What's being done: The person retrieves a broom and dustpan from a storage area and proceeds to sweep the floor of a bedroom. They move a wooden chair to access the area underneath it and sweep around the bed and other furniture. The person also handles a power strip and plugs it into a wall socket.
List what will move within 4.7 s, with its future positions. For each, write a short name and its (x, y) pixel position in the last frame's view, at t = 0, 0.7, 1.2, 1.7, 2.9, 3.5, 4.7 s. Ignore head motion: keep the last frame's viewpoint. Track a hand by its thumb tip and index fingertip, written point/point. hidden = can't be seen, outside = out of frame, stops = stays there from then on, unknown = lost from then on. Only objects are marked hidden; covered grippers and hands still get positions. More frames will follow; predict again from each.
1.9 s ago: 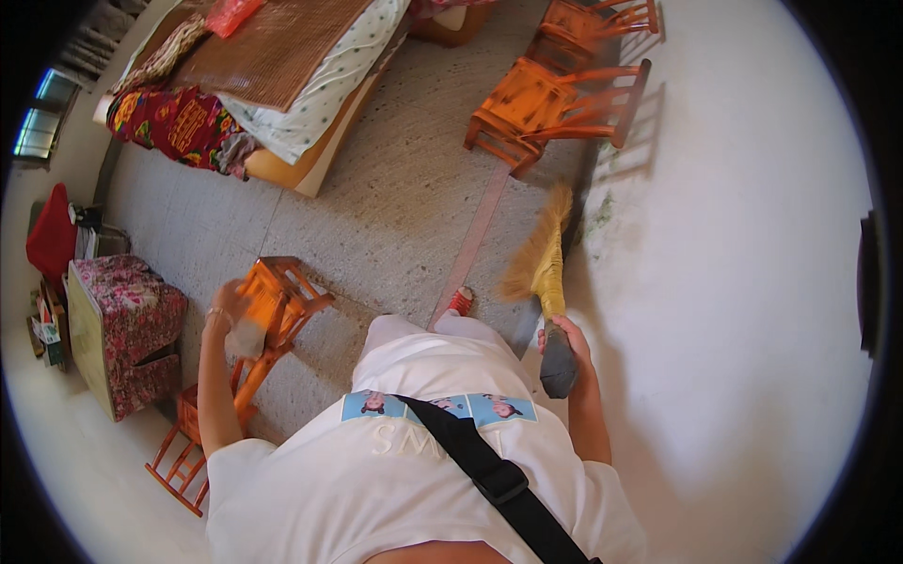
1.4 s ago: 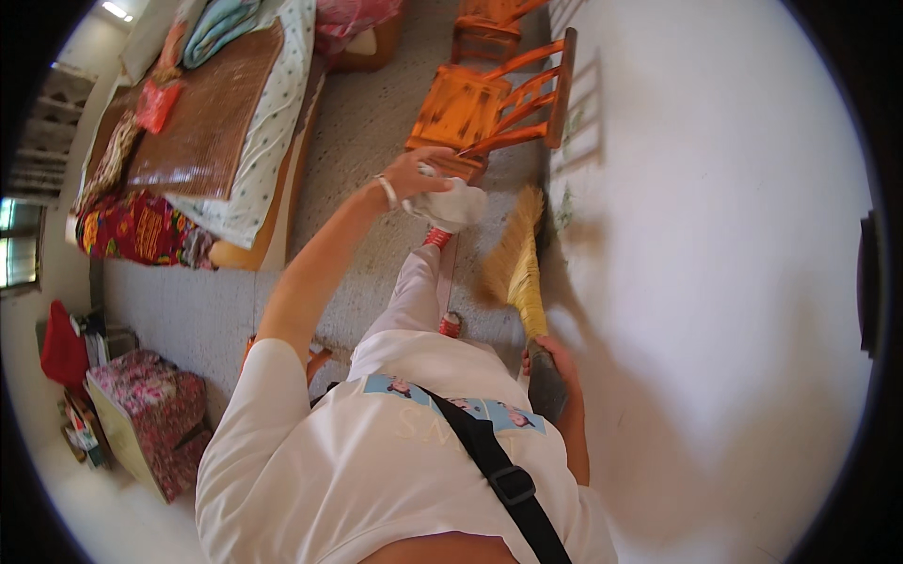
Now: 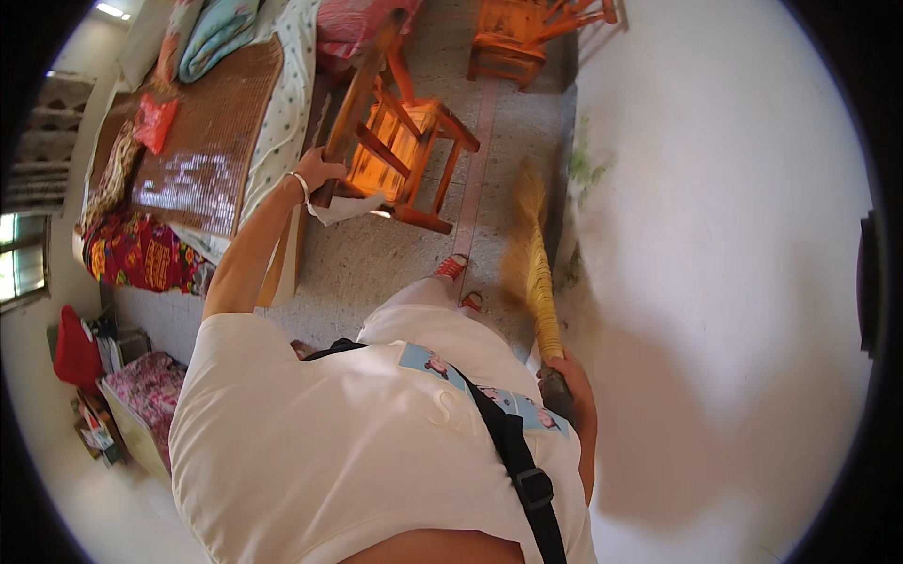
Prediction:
straw broom with yellow handle: (540, 293) (546, 283) (555, 282) (571, 193) (529, 31) (573, 26) (572, 61)
white cloth rag: (347, 209) (297, 315) (317, 330) (340, 352) (357, 255) outside outside
orange wooden chair: (395, 148) (358, 235) (366, 239) (368, 238) (365, 193) (391, 96) (391, 96)
orange wooden chair: (519, 31) (519, 31) (519, 31) (519, 31) (519, 31) (519, 31) (497, 8)
left hand: (345, 174)/(338, 165) (334, 333)/(328, 309) (356, 347)/(347, 323) (355, 356)/(344, 336) (341, 216)/(333, 195) outside outside
right hand: (549, 360)/(548, 346) (566, 335)/(562, 327) (571, 320)/(567, 318) (582, 230)/(577, 230) (541, 23)/(538, 29) (603, 39)/(587, 44) (571, 80)/(584, 97)

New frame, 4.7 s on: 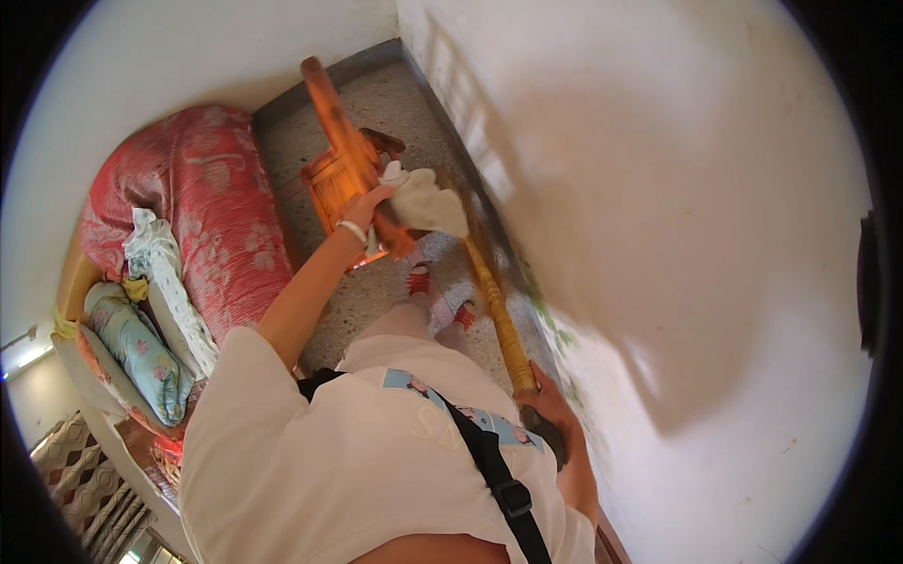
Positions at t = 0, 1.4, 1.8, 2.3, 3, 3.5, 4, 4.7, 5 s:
straw broom with yellow handle: (497, 307) (387, 91) (365, 152) (367, 176) (362, 197) (366, 165) (392, 219) (441, 143) (467, 186)
white cloth rag: (423, 203) (363, 315) (387, 366) (398, 379) (412, 373) (403, 379) (401, 330) (325, 200) (312, 133)
orange wooden chair: (353, 183) (335, 259) (347, 305) (341, 328) (335, 334) (322, 343) (309, 322) (300, 113) (291, 83)
left hand: (390, 185)/(399, 191) (335, 325)/(335, 323) (367, 382)/(364, 379) (388, 400)/(382, 394) (409, 402)/(398, 401) (400, 399)/(390, 396) (386, 343)/(378, 341) (292, 186)/(290, 191) (283, 115)/(285, 122)
right hand: (517, 395)/(531, 360) (379, 123)/(380, 131) (396, 174)/(398, 158) (418, 180)/(401, 161) (407, 204)/(385, 188) (433, 158)/(406, 139) (454, 231)/(445, 203) (467, 183)/(466, 171) (497, 252)/(504, 227)

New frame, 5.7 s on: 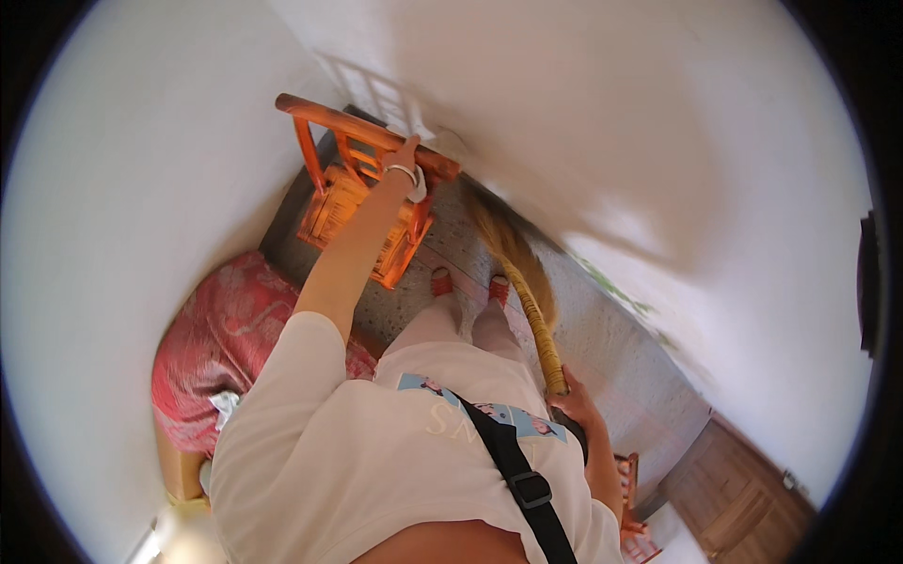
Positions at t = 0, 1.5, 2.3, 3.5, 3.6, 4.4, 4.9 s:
straw broom with yellow handle: (532, 310) (562, 402) (485, 420) (510, 467) (509, 467) (521, 482) (530, 467)
white cloth rag: (432, 144) (488, 285) (487, 262) (555, 314) (558, 318) (640, 437) (613, 467)
orange wooden chair: (628, 486) (628, 486) (628, 486) (628, 486) (628, 486) (598, 528) (603, 528)
orange wooden chair: (364, 204) (343, 189) stops
left hand: (416, 136)/(402, 156) (493, 280)/(494, 261) (495, 266)/(495, 251) (568, 316)/(575, 302) (574, 319)/(582, 306) (633, 462)/(641, 448) (621, 465)/(622, 461)
right hand: (550, 400)/(567, 364) (517, 438)/(523, 427) (480, 428)/(476, 414) (499, 468)/(505, 461) (497, 467)/(502, 459) (516, 483)/(508, 466) (536, 459)/(513, 456)

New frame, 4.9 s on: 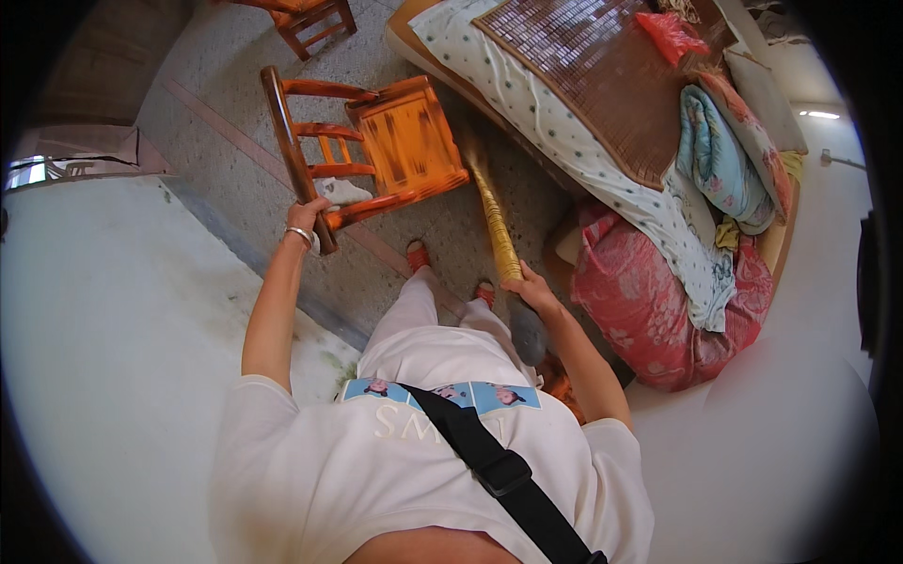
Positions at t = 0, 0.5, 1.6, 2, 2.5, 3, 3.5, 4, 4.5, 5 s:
straw broom with yellow handle: (497, 233) (456, 185) (457, 139) (458, 153) (472, 207) (493, 316) (424, 281) (465, 307) (315, 205) (340, 193)
white cloth rag: (341, 193) (334, 219) (428, 383) (527, 412) (558, 469) (536, 469) (498, 477) (523, 353) (507, 343) (470, 324)
orange wooden chair: (389, 144) (353, 182) (426, 321) (499, 353) (513, 371) (509, 376) (519, 401) (503, 401) stops
left hand: (328, 202)/(325, 203) (320, 226)/(314, 223) (469, 389)/(447, 384) (547, 422)/(525, 422) (548, 459)/(539, 463) (530, 465)/(522, 473) (499, 453)/(486, 463) (529, 370)/(527, 370) (528, 355)/(526, 356) (488, 345)/(486, 347)
right hand: (503, 284)/(520, 260) (457, 231)/(463, 214) (470, 140)/(479, 146) (465, 151)/(471, 156) (488, 203)/(498, 207) (552, 276)/(508, 268) (460, 250)/(449, 244) (501, 263)/(478, 261) (331, 165)/(342, 160) (382, 169)/(372, 172)

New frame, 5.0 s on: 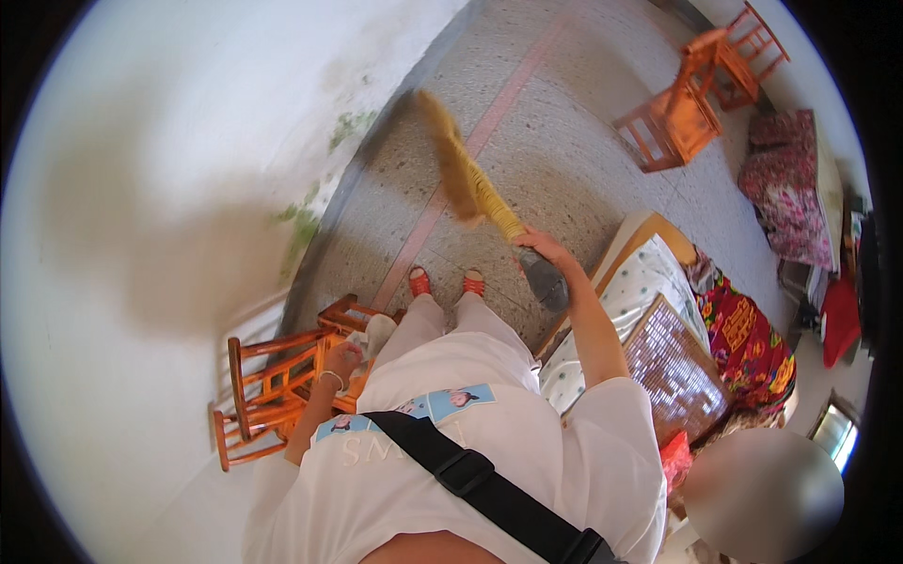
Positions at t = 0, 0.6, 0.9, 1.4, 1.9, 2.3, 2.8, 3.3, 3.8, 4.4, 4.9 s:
straw broom with yellow handle: (487, 197) (525, 276) (487, 320) (490, 108) (582, 159) (582, 83) (648, 146) (706, 153) (726, 161) (752, 196) (745, 186)
white cloth rag: (375, 336) (372, 225) (356, 212) (330, 219) (389, 199) (452, 157) (538, 74) (667, 23) (689, 44) (681, 53) (555, 81)
orange wooden chair: (680, 118) (680, 118) (680, 118) (680, 118) (680, 118) (680, 118) (680, 118) (680, 118) (681, 106) (678, 99) (594, 110)
left hand: (360, 357)/(357, 354) (352, 228)/(361, 200) (346, 213)/(358, 190) (312, 224)/(322, 201) (369, 198)/(370, 189) (430, 161)/(427, 150) (548, 64)/(536, 49) (673, 20)/(662, 15) (701, 51)/(686, 43) (687, 62)/(677, 60) (560, 90)/(545, 77)
right hand: (515, 239)/(510, 226) (492, 368)/(515, 351) (492, 330)/(484, 336) (467, 120)/(458, 125) (555, 167)/(552, 173) (562, 89)/(556, 96) (653, 180)/(639, 186) (704, 175)/(687, 171) (724, 171)/(712, 171) (754, 218)/(742, 217) (751, 210)/(741, 212)

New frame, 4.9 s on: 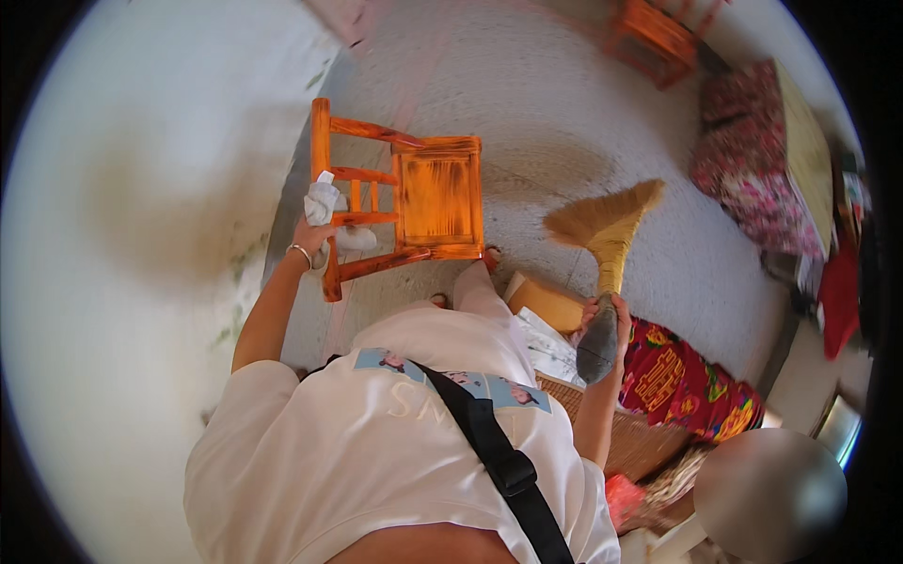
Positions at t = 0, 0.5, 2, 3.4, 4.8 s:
straw broom with yellow handle: (610, 257) (553, 265) (548, 219) (647, 256) (739, 304)
white cloth rag: (333, 214) (270, 356) (378, 272) (474, 114) (690, 141)
orange wooden chair: (416, 197) (331, 302) (302, 330) stops
left hand: (334, 228)/(327, 211) (269, 368)/(260, 355) (352, 289)/(354, 277) (454, 108)/(458, 104) (690, 140)/(685, 136)
right hand: (614, 294)/(598, 297) (586, 291)/(569, 296) (506, 228)/(512, 228) (628, 266)/(614, 261) (730, 298)/(723, 302)

